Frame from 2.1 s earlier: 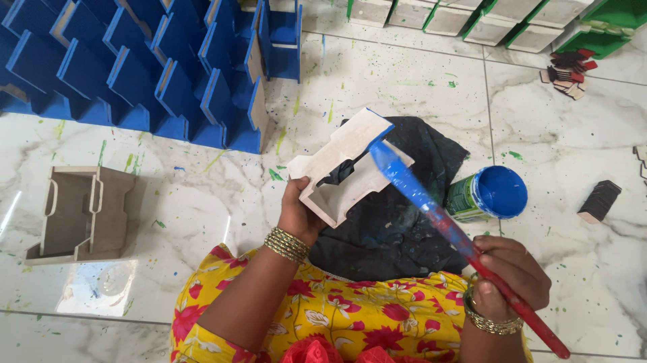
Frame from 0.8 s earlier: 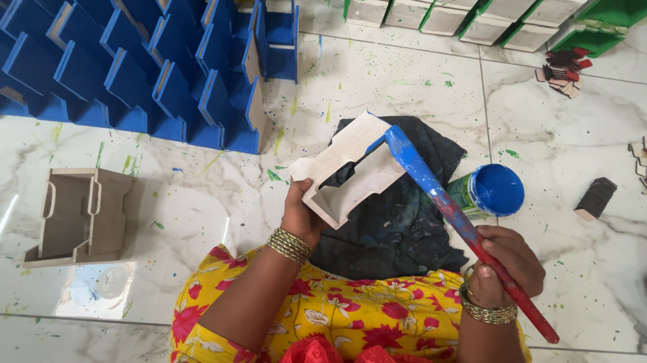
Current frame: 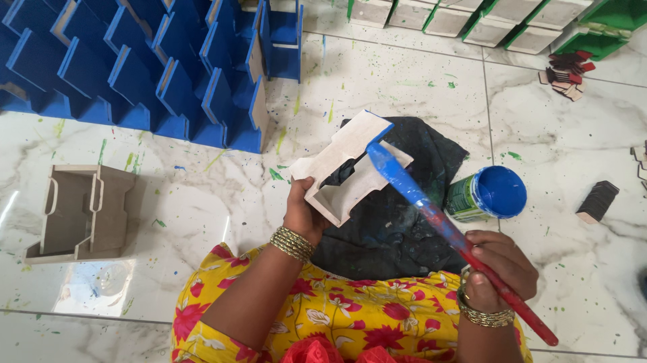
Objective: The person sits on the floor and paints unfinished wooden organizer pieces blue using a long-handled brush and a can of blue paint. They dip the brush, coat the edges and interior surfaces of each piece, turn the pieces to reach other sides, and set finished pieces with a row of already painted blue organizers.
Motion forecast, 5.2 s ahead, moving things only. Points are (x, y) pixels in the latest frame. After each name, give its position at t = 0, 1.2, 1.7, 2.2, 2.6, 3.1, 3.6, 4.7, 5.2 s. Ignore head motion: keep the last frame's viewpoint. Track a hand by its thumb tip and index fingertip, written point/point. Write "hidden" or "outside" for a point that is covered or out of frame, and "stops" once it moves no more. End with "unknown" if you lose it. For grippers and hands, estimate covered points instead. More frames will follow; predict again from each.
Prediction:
white wooden organizer with blue edges: (350, 169) (351, 167) (345, 166) (343, 166) (341, 167) (339, 168) stops
long red paintbrush with blue tip: (460, 242) (448, 238) (434, 240) (428, 247) (425, 246) (424, 246) (428, 247) (431, 238) (439, 237)
left hand: (308, 179)/(325, 176) (311, 176)/(315, 172) (312, 178)/(302, 173) (313, 178)/(295, 175) (315, 178)/(294, 174) (320, 178)/(289, 175) (320, 179)/(285, 179) (317, 178)/(294, 173) (316, 179)/(292, 173)
right hand: (475, 270)/(478, 250) (462, 264)/(465, 243) (445, 266)/(448, 245) (436, 269)/(438, 251) (431, 266)/(432, 251) (430, 264)/(428, 249) (432, 264)/(431, 250) (448, 259)/(449, 237) (457, 259)/(455, 238)

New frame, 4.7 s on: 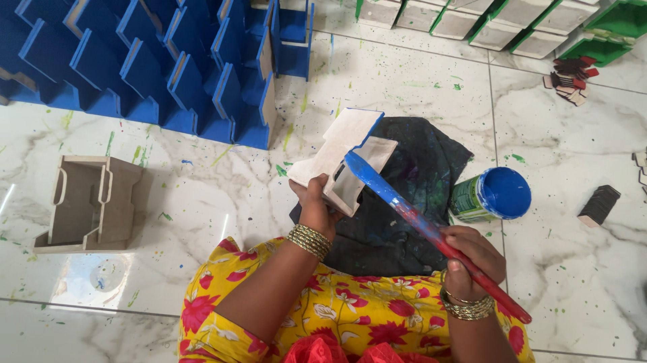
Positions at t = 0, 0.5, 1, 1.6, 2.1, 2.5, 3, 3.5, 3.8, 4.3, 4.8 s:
long red paintbrush with blue tip: (436, 237) (444, 236) (441, 232) (438, 229) (435, 230) (439, 232) (441, 236) (445, 236) (451, 241) (453, 242) (460, 244)
right hand: (453, 258)/(454, 237) (462, 258)/(460, 237) (459, 255)/(457, 234) (456, 252)/(454, 230) (456, 253)/(452, 232) (461, 255)/(457, 234) (464, 258)/(459, 236) (472, 257)/(466, 234) (479, 262)/(473, 238) (482, 260)/(473, 237) (492, 263)/(481, 240)

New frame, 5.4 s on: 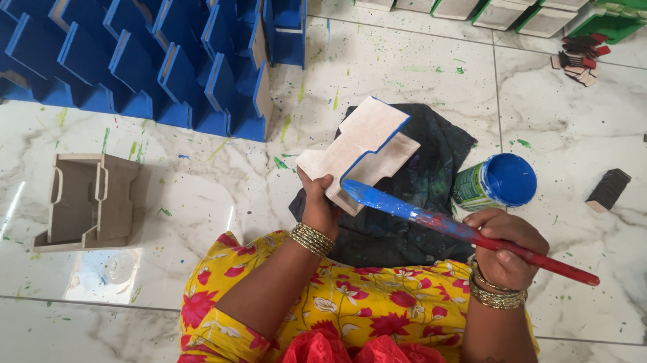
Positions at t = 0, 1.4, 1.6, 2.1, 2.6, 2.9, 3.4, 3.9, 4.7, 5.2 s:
white wooden organizer with blue edges: (359, 156) (355, 154) (348, 150) (350, 149) (348, 146) (350, 147) (349, 147) (357, 145) (364, 148) (369, 155)
long red paintbrush with blue tip: (468, 234) (466, 240) (451, 240) (449, 249) (448, 253) (452, 252) (450, 251) (456, 253) (464, 256) (498, 270)
left hand: (327, 177)/(303, 159) (324, 177)/(302, 161) (319, 175)/(303, 162) (318, 177)/(311, 160) (315, 176)/(327, 164) (318, 176)/(326, 162) (317, 175)/(325, 161) (317, 177)/(332, 166) (318, 182)/(337, 173) (317, 182)/(345, 170)
right hand: (502, 256)/(488, 232) (499, 264)/(486, 238) (479, 266)/(468, 241) (477, 273)/(466, 249) (473, 278)/(462, 253) (477, 278)/(467, 253) (475, 277)/(464, 253) (482, 279)/(471, 254) (492, 285)/(481, 258) (536, 303)/(526, 275)

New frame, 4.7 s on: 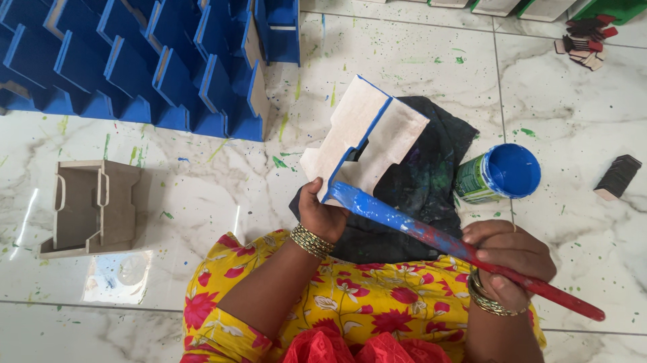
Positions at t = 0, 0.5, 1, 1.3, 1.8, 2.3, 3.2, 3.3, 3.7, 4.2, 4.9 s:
white wooden organizer with blue edges: (363, 144) (368, 151) (347, 149) (343, 146) (329, 136) (332, 135) (334, 134) (335, 134) (335, 134) (335, 133) (331, 131)
long red paintbrush with blue tip: (464, 251) (500, 264) (510, 219) (529, 210) (511, 204) (465, 214) (462, 216) (461, 214) (469, 214) (467, 216) (454, 227)
left hand: (317, 180)/(337, 170) (316, 180)/(345, 167) (297, 168)/(332, 153) (291, 162)/(330, 143) (281, 160)/(314, 139) (285, 164)/(314, 141) stops
right hand: (494, 280)/(481, 252) (539, 298)/(529, 268) (546, 297)/(560, 267) (568, 290)/(575, 257) (539, 279)/(558, 254) (467, 254)/(491, 248) (461, 251)/(485, 243) (458, 246)/(481, 240) (468, 245)/(490, 242) (467, 246)/(488, 243) (456, 247)/(473, 241)

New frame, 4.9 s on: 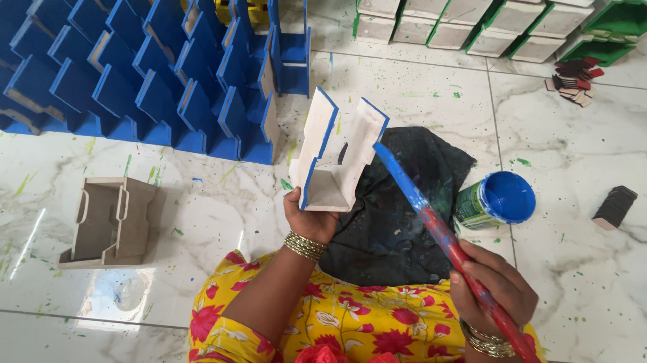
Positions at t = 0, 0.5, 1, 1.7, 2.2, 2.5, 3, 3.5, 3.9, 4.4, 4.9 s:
white wooden organizer with blue edges: (337, 157) (336, 158) (334, 156) (334, 156) (333, 156) (329, 154) (327, 153) (326, 153) (335, 158) (332, 154) (318, 149)
long red paintbrush with blue tip: (452, 249) (455, 251) (450, 255) (450, 250) (451, 250) (441, 258) (439, 257) (440, 257) (448, 233) (437, 246) (424, 257)
left hand: (295, 188)/(319, 168) (295, 187)/(320, 168) (293, 187)/(319, 168) (293, 188)/(320, 167) (294, 188)/(319, 167) (290, 187)/(314, 166) (288, 188)/(313, 165) (289, 187)/(313, 165) (297, 190)/(321, 169) (293, 188)/(317, 167) (283, 186)/(306, 163)
right hand: (454, 269)/(469, 263) (453, 267)/(470, 260) (446, 269)/(464, 260) (444, 264)/(460, 255) (445, 265)/(464, 256) (436, 270)/(451, 260) (434, 270)/(451, 260) (437, 271)/(453, 261) (442, 256)/(461, 251) (430, 261)/(445, 255) (423, 271)/(434, 261)

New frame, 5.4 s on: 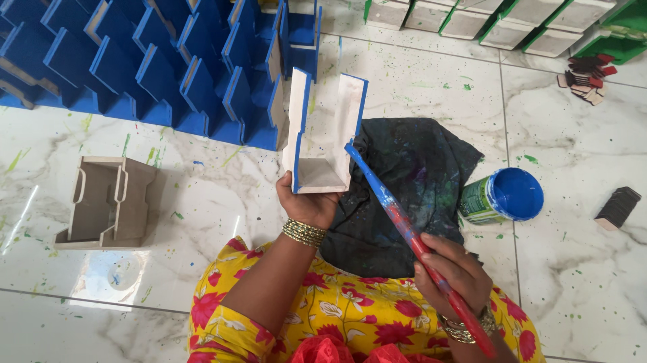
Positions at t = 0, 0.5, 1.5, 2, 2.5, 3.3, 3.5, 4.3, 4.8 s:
white wooden organizer with blue edges: (323, 136) (326, 137) (328, 138) (327, 135) (326, 134) (327, 135) (329, 137) (336, 138) (337, 138)
long red paintbrush with blue tip: (421, 250) (423, 248) (429, 246) (431, 241) (416, 244) (425, 249) (422, 250) (438, 258) (445, 262)
right hand: (417, 262)/(428, 254) (419, 260)/(428, 255) (424, 260)/(434, 254) (427, 262)/(438, 255) (416, 267)/(425, 259) (422, 264)/(435, 255) (420, 264)/(432, 253) (436, 264)/(449, 258) (441, 265)/(455, 260)

